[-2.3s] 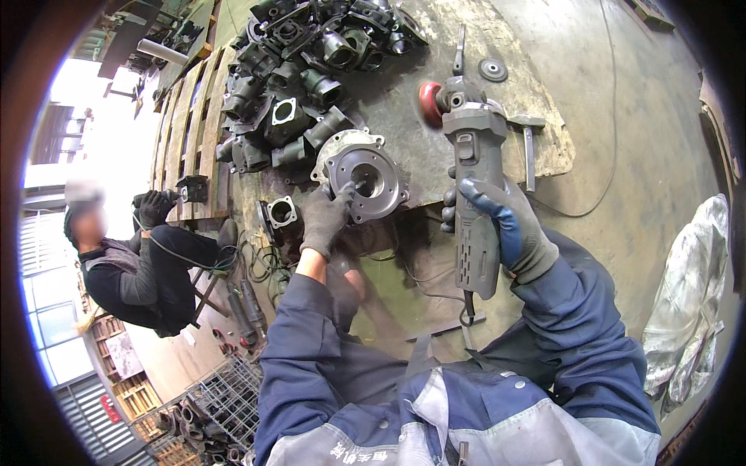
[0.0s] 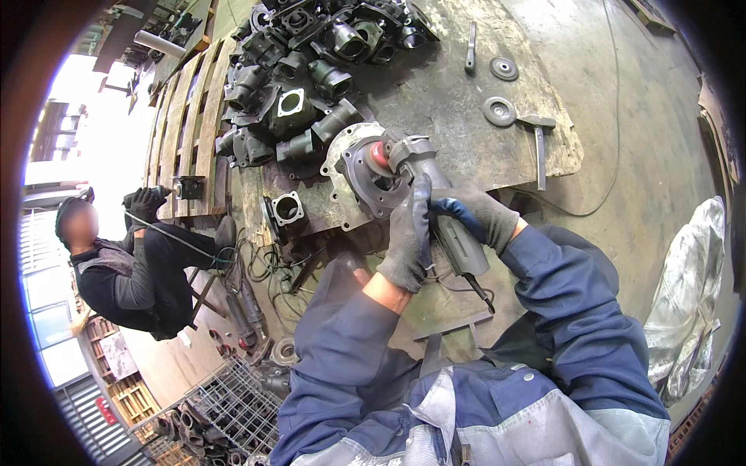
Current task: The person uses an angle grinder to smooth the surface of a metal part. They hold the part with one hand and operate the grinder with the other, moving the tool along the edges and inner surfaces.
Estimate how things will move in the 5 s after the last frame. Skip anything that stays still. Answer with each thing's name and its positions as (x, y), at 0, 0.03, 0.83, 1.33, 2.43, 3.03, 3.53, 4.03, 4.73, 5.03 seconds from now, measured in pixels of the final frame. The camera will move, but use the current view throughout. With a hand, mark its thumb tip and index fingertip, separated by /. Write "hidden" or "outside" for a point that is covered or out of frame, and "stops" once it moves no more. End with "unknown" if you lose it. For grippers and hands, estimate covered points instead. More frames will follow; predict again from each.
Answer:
left hand: (421, 181)/(438, 187) (421, 181)/(437, 188) (426, 197)/(443, 197) (441, 201)/(446, 199) (427, 186)/(444, 190) (427, 185)/(443, 186) (421, 188)/(439, 189) (424, 184)/(441, 184) (432, 185)/(444, 188) (438, 186)/(446, 187)
right hand: (429, 218)/(419, 204) (430, 216)/(420, 202) (428, 219)/(423, 188) (432, 216)/(420, 192) (435, 213)/(423, 198) (435, 214)/(423, 205) (429, 203)/(418, 190) (431, 211)/(420, 203) (432, 210)/(419, 198) (439, 197)/(430, 189)

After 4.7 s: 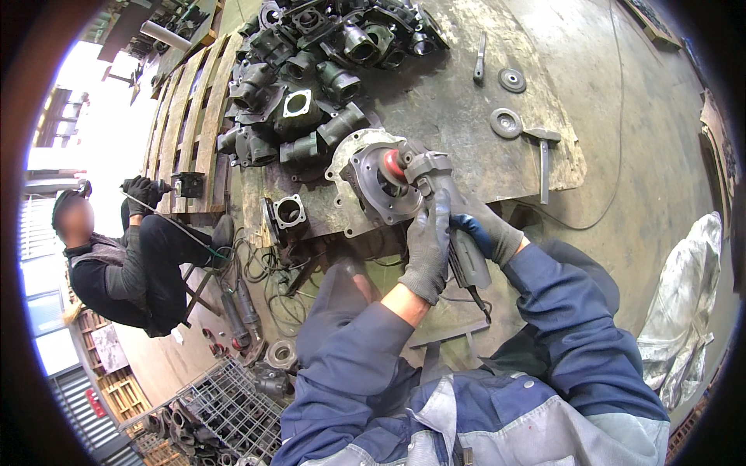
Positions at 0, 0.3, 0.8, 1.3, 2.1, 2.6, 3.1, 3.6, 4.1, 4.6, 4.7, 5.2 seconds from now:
angle grinder with red wire brush: (443, 200) (444, 198) (443, 209) (451, 229) (437, 212) (431, 206) (431, 207) (430, 214) (431, 239) (431, 242) stops
left hand: (440, 196)/(451, 200) (446, 197)/(452, 197) (449, 210)/(448, 212) (452, 231)/(452, 233) (433, 211)/(441, 214) (424, 205)/(438, 204) (421, 205)/(439, 202) (428, 216)/(437, 209) (452, 245)/(439, 233) (451, 249)/(442, 236) stops
right hand: (438, 221)/(426, 208) (445, 208)/(436, 199) (450, 225)/(438, 210) (450, 243)/(440, 229) (432, 230)/(427, 219) (423, 220)/(417, 207) (427, 221)/(418, 205) (426, 235)/(422, 206) (433, 263)/(431, 224) (433, 263)/(431, 230) (434, 263)/(433, 231) (440, 257)/(437, 232)

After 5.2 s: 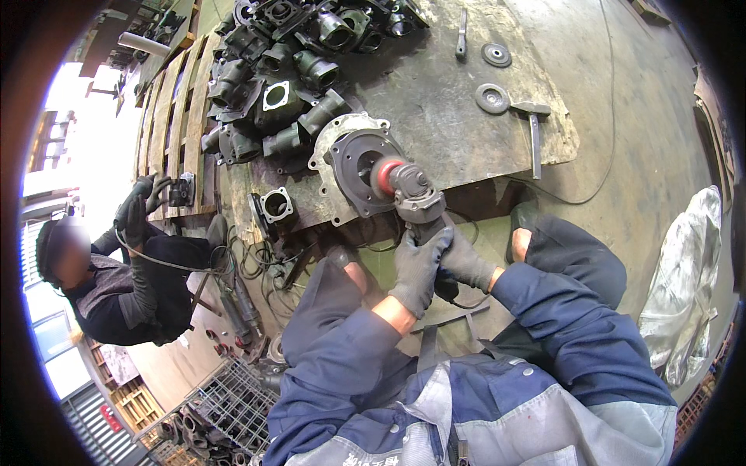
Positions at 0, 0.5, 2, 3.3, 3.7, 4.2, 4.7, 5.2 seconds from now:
angle grinder with red wire brush: (425, 226) (437, 216) (427, 218) (417, 184) (417, 191) (407, 195) (409, 197) (425, 178)
left hand: (446, 232)/(435, 220) (453, 226)/(437, 224) (432, 228)/(428, 227) (408, 191)/(425, 192) (414, 200)/(426, 203) (404, 196)/(412, 200) (409, 203)/(410, 202) (416, 173)/(428, 178)
right hand: (431, 240)/(426, 214) (435, 241)/(437, 227) (424, 243)/(413, 236) (408, 197)/(404, 190) (411, 209)/(405, 191) (407, 219)/(392, 200) (411, 227)/(399, 206) (419, 188)/(413, 179)

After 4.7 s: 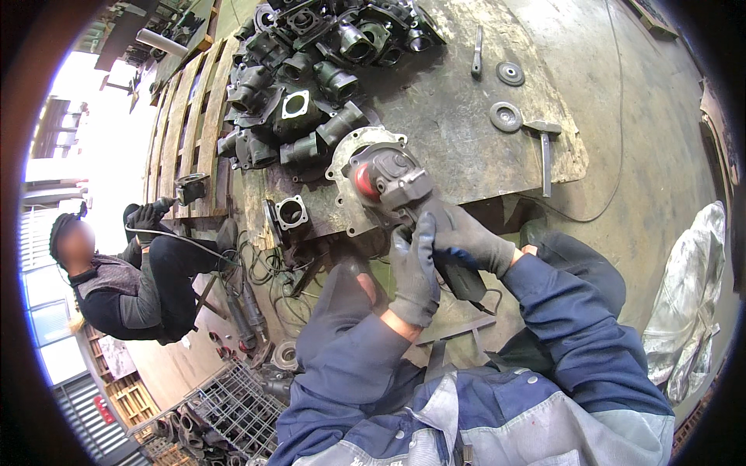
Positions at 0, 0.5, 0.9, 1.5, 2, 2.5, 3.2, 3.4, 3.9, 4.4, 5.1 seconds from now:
angle grinder with red wire brush: (425, 211) (441, 193) (419, 200) (431, 199) (434, 201) (443, 201) (438, 234) (432, 235) (438, 227) (428, 230) (430, 228)
left hand: (426, 217)/(426, 216) (433, 188)/(444, 193) (417, 203)/(423, 203) (431, 202)/(433, 202) (433, 207)/(436, 204) (444, 204)/(441, 202) (451, 240)/(439, 236) (447, 239)/(434, 233) (453, 235)/(443, 235) (437, 239)/(432, 236) (437, 233)/(433, 233)
right hand: (427, 240)/(415, 219) (435, 203)/(428, 194) (419, 217)/(409, 202) (431, 218)/(423, 201) (434, 214)/(423, 202) (441, 210)/(430, 207) (433, 258)/(434, 233) (429, 261)/(431, 231) (439, 259)/(436, 232) (428, 259)/(426, 237) (431, 259)/(426, 230)

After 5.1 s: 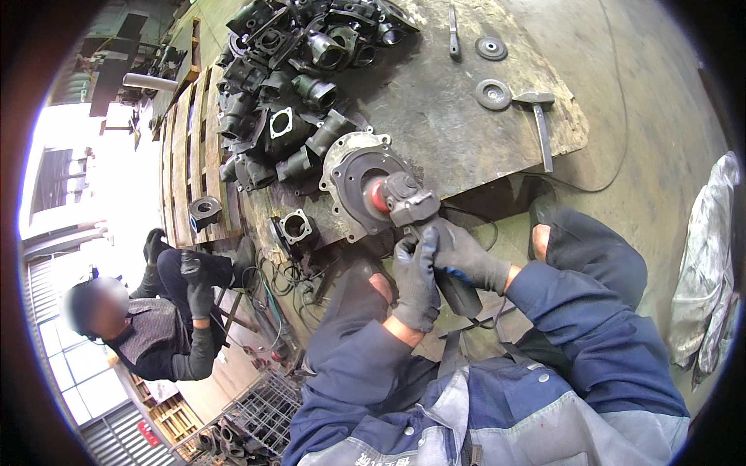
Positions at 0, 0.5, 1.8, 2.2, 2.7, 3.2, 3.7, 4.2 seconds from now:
angle grinder with red wire brush: (423, 226) (410, 220) (433, 226) (428, 232) (436, 227) (431, 230) (429, 226) (420, 203)
left hand: (428, 230)/(427, 230) (412, 228)/(413, 230) (441, 231)/(436, 225) (443, 238)/(429, 234) (451, 231)/(435, 230) (446, 237)/(429, 237) (443, 234)/(428, 234) (413, 209)/(422, 205)
right hand: (427, 257)/(421, 228) (412, 254)/(405, 223) (433, 253)/(430, 225) (433, 262)/(433, 225) (435, 256)/(433, 228) (432, 260)/(428, 237) (427, 255)/(424, 237) (417, 223)/(411, 212)

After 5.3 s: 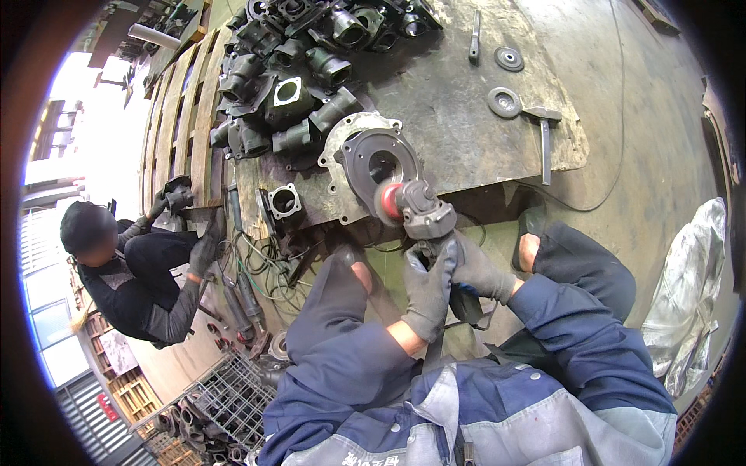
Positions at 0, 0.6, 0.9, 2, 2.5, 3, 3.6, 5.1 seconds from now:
angle grinder with red wire brush: (432, 233) (422, 230) (413, 191) (427, 228) (432, 214) (423, 199) (423, 198) (436, 217)
left hand: (453, 245)/(438, 241) (439, 239)/(429, 232) (415, 197)/(411, 192) (438, 244)/(430, 236) (432, 218)/(429, 217) (421, 202)/(421, 198) (421, 204)/(422, 199) (437, 221)/(432, 220)
right hand: (443, 275)/(432, 237) (434, 265)/(421, 230) (412, 217)/(404, 200) (428, 263)/(423, 226) (426, 238)/(426, 216) (418, 217)/(413, 199) (423, 218)/(415, 200) (434, 243)/(431, 221)

